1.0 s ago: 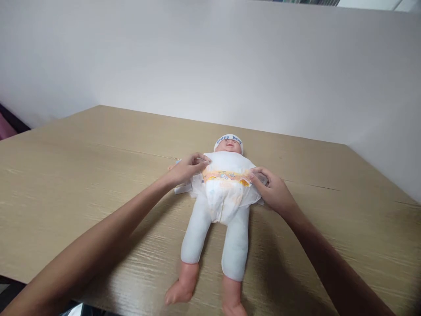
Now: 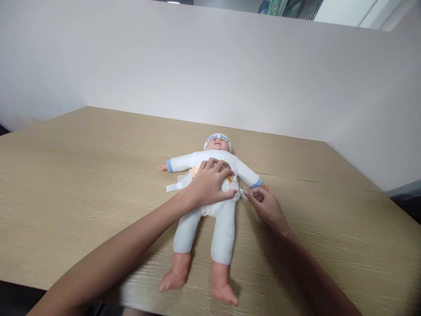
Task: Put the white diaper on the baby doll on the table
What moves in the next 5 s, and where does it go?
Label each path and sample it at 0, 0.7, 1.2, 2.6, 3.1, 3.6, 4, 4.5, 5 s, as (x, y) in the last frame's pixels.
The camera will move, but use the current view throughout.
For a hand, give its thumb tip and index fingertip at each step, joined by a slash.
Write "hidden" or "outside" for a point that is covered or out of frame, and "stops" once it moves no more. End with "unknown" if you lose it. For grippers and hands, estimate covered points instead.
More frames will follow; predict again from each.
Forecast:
left hand: (237, 191)/(235, 176) (233, 191)/(234, 170) (202, 176)/(205, 163) (200, 165)/(198, 169) (200, 213)/(201, 213) (207, 211)/(196, 210) (204, 209)/(201, 209) (202, 207)/(195, 199) (205, 207)/(201, 204)
right hand: (244, 189)/(249, 197) (226, 171)/(229, 177) (233, 194)/(226, 176) (205, 168)/(201, 160) (208, 214)/(205, 212) (214, 213)/(218, 217) (214, 215)/(214, 211) (219, 207)/(227, 202) (216, 208)/(220, 210)

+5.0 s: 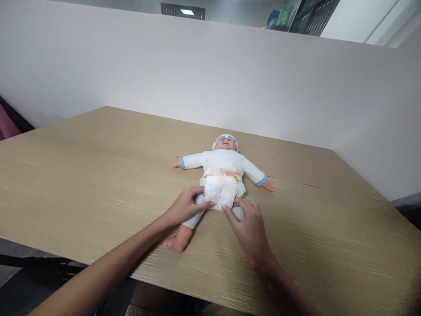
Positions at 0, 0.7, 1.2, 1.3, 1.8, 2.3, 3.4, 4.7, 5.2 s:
baby doll in white outfit: (222, 179) (222, 179) (222, 181) (222, 182) (241, 224) hidden outside outside outside
white diaper with orange waistband: (222, 189) (223, 190) (223, 189) (223, 189) (247, 233) outside outside outside outside
left hand: (216, 202)/(211, 200) (212, 194)/(210, 193) (199, 168)/(195, 156) (202, 166)/(199, 153) (203, 193)/(195, 179) outside outside outside outside
right hand: (226, 204)/(229, 206) (231, 206)/(232, 204) (254, 184)/(261, 173) (246, 177)/(252, 166) (256, 188)/(250, 176) outside outside outside unknown

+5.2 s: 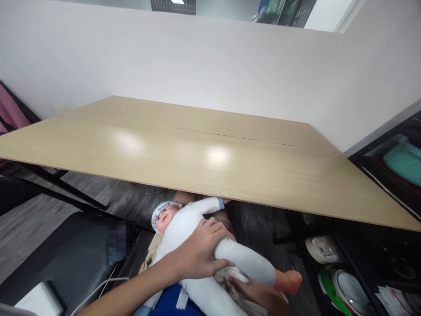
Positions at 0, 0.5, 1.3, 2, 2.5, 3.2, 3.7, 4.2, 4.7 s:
baby doll in white outfit: (201, 248) (195, 253) (190, 251) (191, 257) (201, 282) (225, 203) (222, 160) (224, 138) (224, 134)
white diaper with orange waistband: (234, 247) (230, 221) (220, 208) (219, 206) (219, 206) (219, 206) (219, 206) hidden hidden
left hand: (233, 268)/(234, 245) (224, 285)/(234, 256) (227, 273)/(233, 265) (225, 298)/(230, 273) (162, 276)/(162, 257) (192, 180)/(192, 171) (193, 148)/(188, 144) (199, 129)/(193, 124) (196, 128)/(193, 123)

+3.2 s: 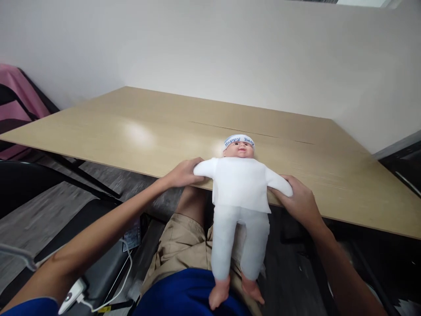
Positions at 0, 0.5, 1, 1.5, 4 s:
baby doll in white outfit: (240, 204) (236, 157) (237, 134) (238, 129) (238, 119)
white diaper with orange waistband: (236, 207) (236, 207) hidden hidden (230, 193)
left hand: (206, 177)/(206, 168) (207, 144)/(201, 139) (212, 123)/(206, 118) (208, 122)/(205, 117) (224, 210)/(221, 214)
right hand: (271, 185)/(275, 180) (256, 150)/(263, 151) (256, 131)/(262, 125) (257, 129)/(262, 122) (236, 194)/(245, 178)

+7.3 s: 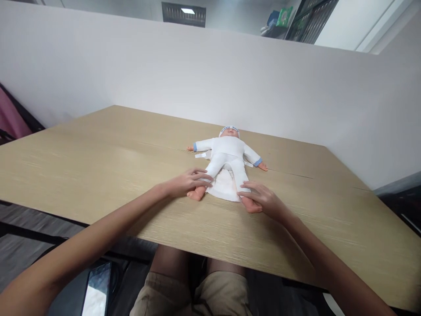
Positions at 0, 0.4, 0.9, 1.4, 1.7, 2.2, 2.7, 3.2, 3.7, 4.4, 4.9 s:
white diaper with orange waistband: (224, 184) (224, 184) (231, 163) (227, 170) (227, 174) (229, 177) (229, 176) (227, 177) (227, 173) stops
left hand: (194, 189)/(211, 187) (213, 198)/(211, 186) (220, 153)/(218, 155) (221, 150)/(219, 156) (218, 148)/(216, 151) (248, 169)/(243, 163) (244, 173)/(244, 162) (244, 173)/(243, 161) (211, 164)/(214, 157) (199, 166)/(193, 171) (223, 155)/(216, 163)
right hand: (252, 196)/(239, 195) (239, 201)/(235, 186) (246, 159)/(242, 161) (239, 156)/(238, 164) (246, 159)/(248, 159) (250, 177)/(258, 181) (254, 164)/(257, 174) (242, 176)/(239, 163) (238, 168)/(236, 157) (217, 161)/(217, 156) (218, 161)/(217, 154)

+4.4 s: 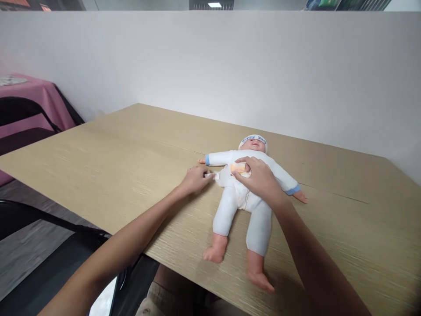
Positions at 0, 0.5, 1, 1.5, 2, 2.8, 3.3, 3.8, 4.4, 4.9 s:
left hand: (215, 173)/(207, 178) (244, 164)/(234, 173) (240, 164)/(235, 161) (249, 202)/(244, 205) (244, 211)/(235, 200) (238, 202)/(232, 200) (236, 200)/(227, 185) (239, 200)/(239, 195) (226, 190)/(226, 183) (229, 163)/(228, 152)
right hand: (236, 170)/(236, 164) (237, 170)/(236, 161) (244, 165)/(239, 159) (256, 193)/(253, 188) (249, 208)/(255, 210) (243, 212)/(246, 207) (251, 204)/(263, 202) (248, 204)/(252, 208) (264, 217)/(265, 205) (269, 173)/(273, 169)

